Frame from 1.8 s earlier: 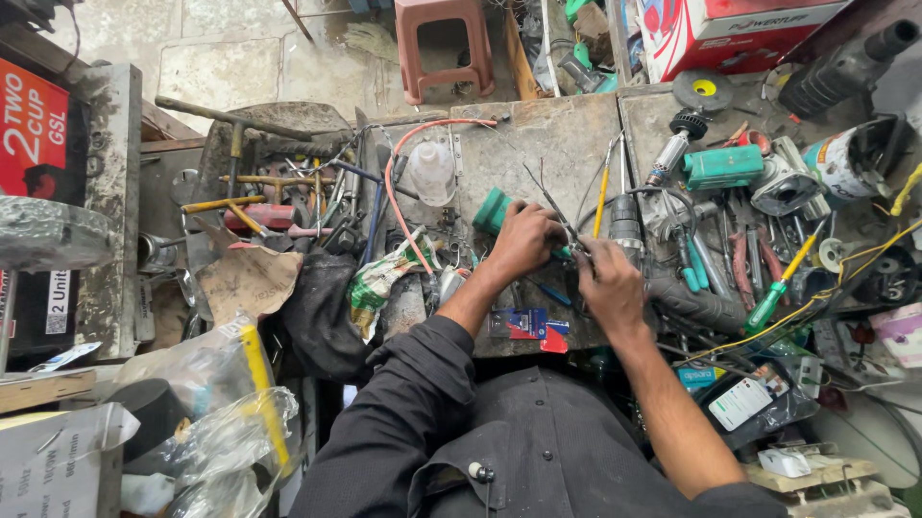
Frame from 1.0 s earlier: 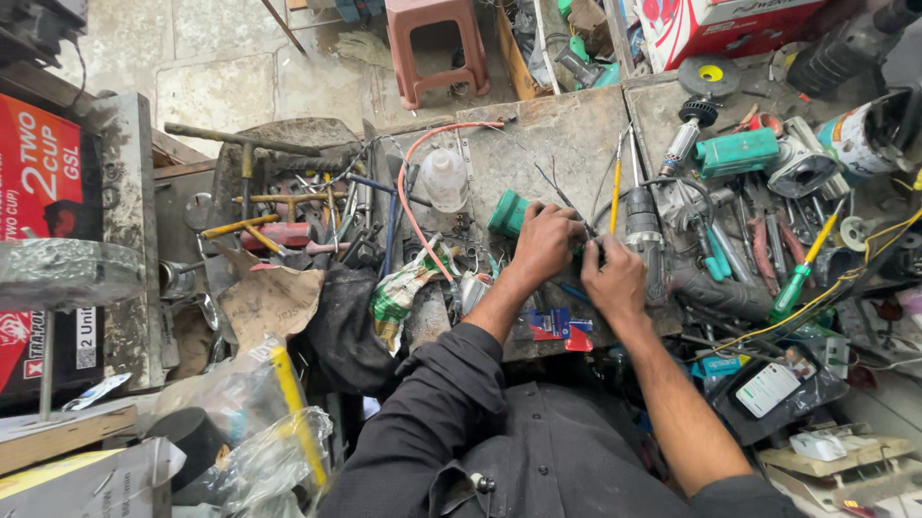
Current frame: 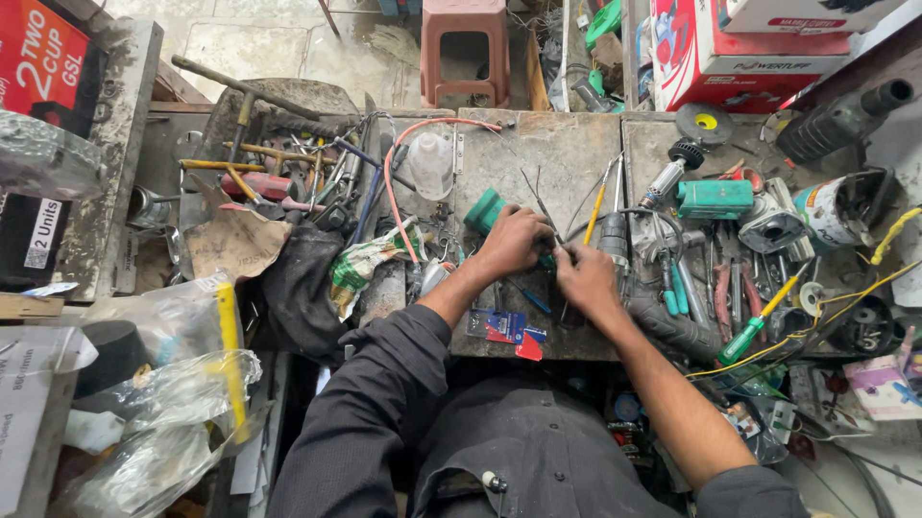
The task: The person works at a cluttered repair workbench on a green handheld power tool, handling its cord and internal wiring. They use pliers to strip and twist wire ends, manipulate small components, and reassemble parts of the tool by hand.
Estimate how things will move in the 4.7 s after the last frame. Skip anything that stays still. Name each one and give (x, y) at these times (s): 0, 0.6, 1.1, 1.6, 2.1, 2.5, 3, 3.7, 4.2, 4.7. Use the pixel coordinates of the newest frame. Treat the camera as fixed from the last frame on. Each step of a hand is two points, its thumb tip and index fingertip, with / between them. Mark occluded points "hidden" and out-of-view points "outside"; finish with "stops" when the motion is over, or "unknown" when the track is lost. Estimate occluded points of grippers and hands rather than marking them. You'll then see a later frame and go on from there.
green power tool body with black cord: (514, 235) (504, 234) (497, 233) (496, 235) (494, 238) (492, 243) stops
left hand: (539, 250)/(549, 246) (528, 248)/(539, 245) (523, 249)/(531, 245) (521, 250)/(531, 247) (520, 254)/(531, 249) (522, 259)/(528, 250) (529, 262)/(532, 255) (524, 267)/(533, 262) (528, 276)/(535, 261) (534, 275)/(536, 261)
right hand: (558, 251)/(561, 259) (548, 256)/(551, 251) (547, 259)/(551, 239) (540, 252)/(543, 251) (550, 266)/(545, 248) (540, 255)/(546, 251) (544, 263)/(547, 260) (540, 271)/(552, 264) (546, 265)/(555, 270) (666, 204)/(668, 226)

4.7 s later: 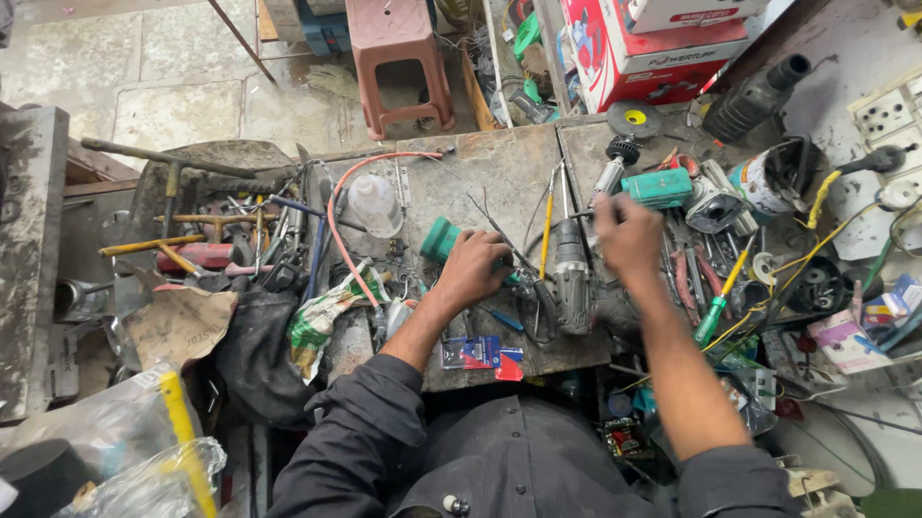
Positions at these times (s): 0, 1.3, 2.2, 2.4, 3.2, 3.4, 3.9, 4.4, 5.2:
green power tool body with black cord: (474, 256) (461, 262) (461, 262) (461, 262) (454, 265) stops
red electrical tape roll: (684, 165) (519, 268) (528, 272) (531, 272) (529, 258) (519, 265) (520, 266) (522, 273) (528, 268)
left hand: (509, 274)/(509, 262) (499, 248)/(506, 244) (513, 265)/(516, 267) (511, 269)/(516, 267) (485, 275)/(485, 265) stops
right hand: (601, 197)/(608, 214) (517, 288)/(524, 268) (540, 268)/(540, 266) (539, 258)/(530, 265) (510, 278)/(517, 255) (500, 285)/(504, 264) (501, 286)/(504, 269) (505, 276)/(516, 261) (503, 285)/(508, 260)

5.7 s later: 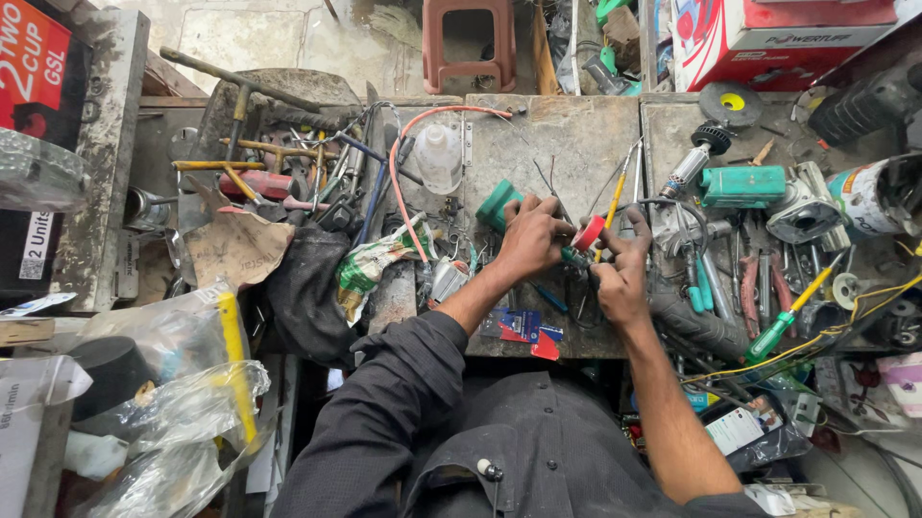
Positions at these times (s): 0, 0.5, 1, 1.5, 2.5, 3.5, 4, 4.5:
red electrical tape roll: (589, 233) (582, 252) (596, 226) (587, 248) (595, 234) (588, 259) (651, 248) hidden
left hand: (567, 245)/(574, 235) (574, 242)/(572, 235) (574, 244)/(575, 237) (571, 242)/(576, 236) (575, 260)/(575, 247) (587, 240)/(575, 243) (586, 244)/(581, 240) (535, 218)/(540, 196)
right hand: (597, 265)/(592, 224) (580, 261)/(599, 239) (587, 260)/(616, 211) (598, 246)/(611, 224) (593, 241)/(594, 222) (586, 257)/(584, 258) (638, 230)/(646, 229) (585, 246)/(584, 234)

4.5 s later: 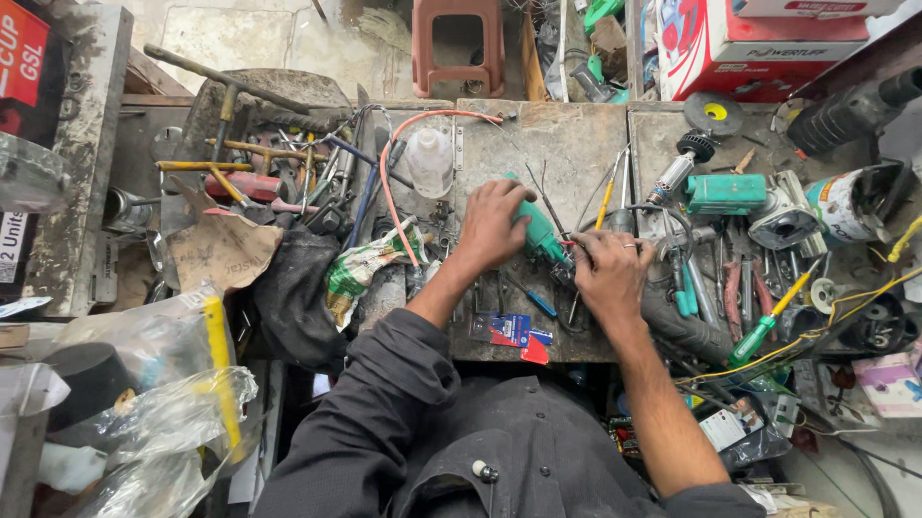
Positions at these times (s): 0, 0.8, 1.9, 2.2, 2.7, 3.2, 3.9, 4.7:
green power tool body with black cord: (534, 226) (528, 219) (528, 223) (528, 226) (528, 225) (521, 225) (520, 228) (514, 232)
left hand: (528, 221)/(532, 199) (518, 231)/(524, 207) (515, 232)/(522, 209) (515, 233)/(524, 210) (513, 227)/(516, 192) (496, 195)/(494, 172) (492, 198)/(494, 171) (483, 189)/(489, 177)
right hand: (575, 248)/(575, 237) (552, 226)/(558, 225) (550, 239)/(547, 233) (546, 235)/(554, 227) (532, 276)/(558, 249) (539, 279)/(561, 255) (545, 274)/(562, 252) (569, 251)/(569, 236)

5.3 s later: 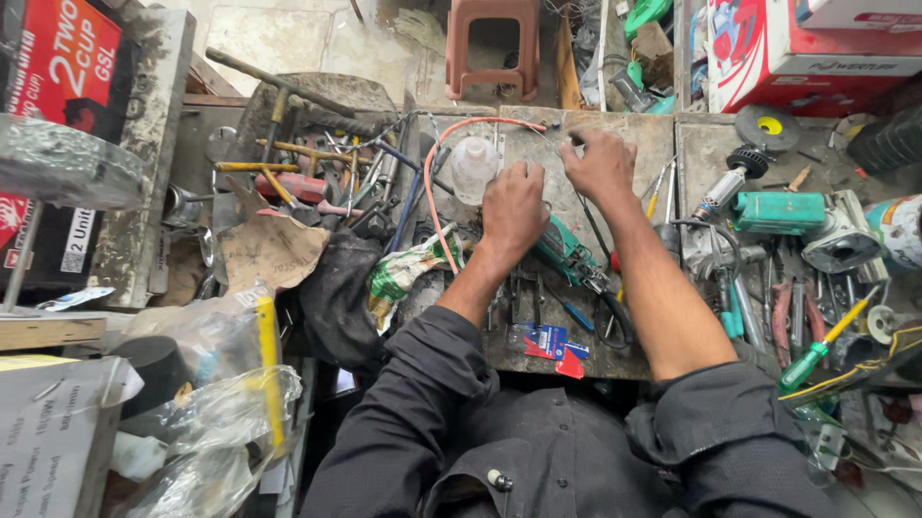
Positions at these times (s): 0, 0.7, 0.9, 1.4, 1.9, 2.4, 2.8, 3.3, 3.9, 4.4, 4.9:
green power tool body with black cord: (556, 245) (559, 250) (559, 256) (573, 263) stops
long orange wire sleeve: (429, 155) (504, 136) (627, 175) (657, 144) (677, 260) (672, 275) (691, 289) (611, 222) (673, 255) (624, 256) (616, 257)
left hand: (532, 195)/(533, 183) (562, 195)/(567, 182) (564, 205)/(571, 198) (725, 412)/(743, 397) (689, 258)/(691, 246) (742, 252)/(750, 233) (716, 176)/(718, 190) (596, 59)/(605, 76) (701, 130)/(702, 139) (619, 142)/(627, 144) (592, 164)/(596, 168)
right hand: (559, 148)/(569, 136) (725, 51)/(705, 38) outside/(897, 94) outside/(910, 207) (739, 250)/(723, 244) (794, 281)/(787, 276) (804, 263)/(783, 270) (712, 313)/(693, 342) (692, 232)/(683, 229) (623, 265)/(626, 256) (529, 360)/(523, 345)

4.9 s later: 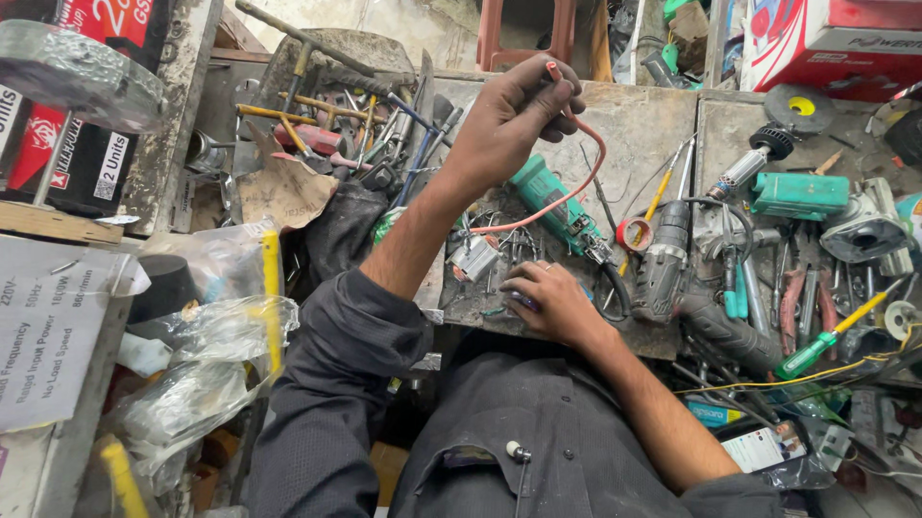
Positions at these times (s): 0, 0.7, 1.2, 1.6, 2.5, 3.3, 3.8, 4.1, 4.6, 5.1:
long orange wire sleeve: (585, 184) (595, 209) (624, 224) (630, 229) (599, 222) (646, 208) (643, 184) (601, 141) (534, 111) (632, 73)
grey twisted wire: hidden (451, 173) (451, 173) (451, 173) (451, 173) (435, 182) (343, 177) (250, 160) (319, 99) (309, 137)
left hand: (568, 87)/(574, 96) (634, 173)/(630, 171) (643, 220)/(648, 208) (648, 214)/(651, 218) (673, 241)/(677, 225) (441, 197)/(427, 154) (202, 82)/(197, 58) (144, 55)/(145, 34) (110, 85)/(113, 76) (212, 7)/(221, 9)
right hand: (508, 304)/(504, 290) (656, 200)/(668, 184) (658, 209)/(665, 207) (671, 205)/(664, 206) (703, 203)/(692, 198) (797, 195)/(780, 200) (807, 179)/(784, 184) (800, 156)/(770, 164) (676, 34)/(632, 57) outside

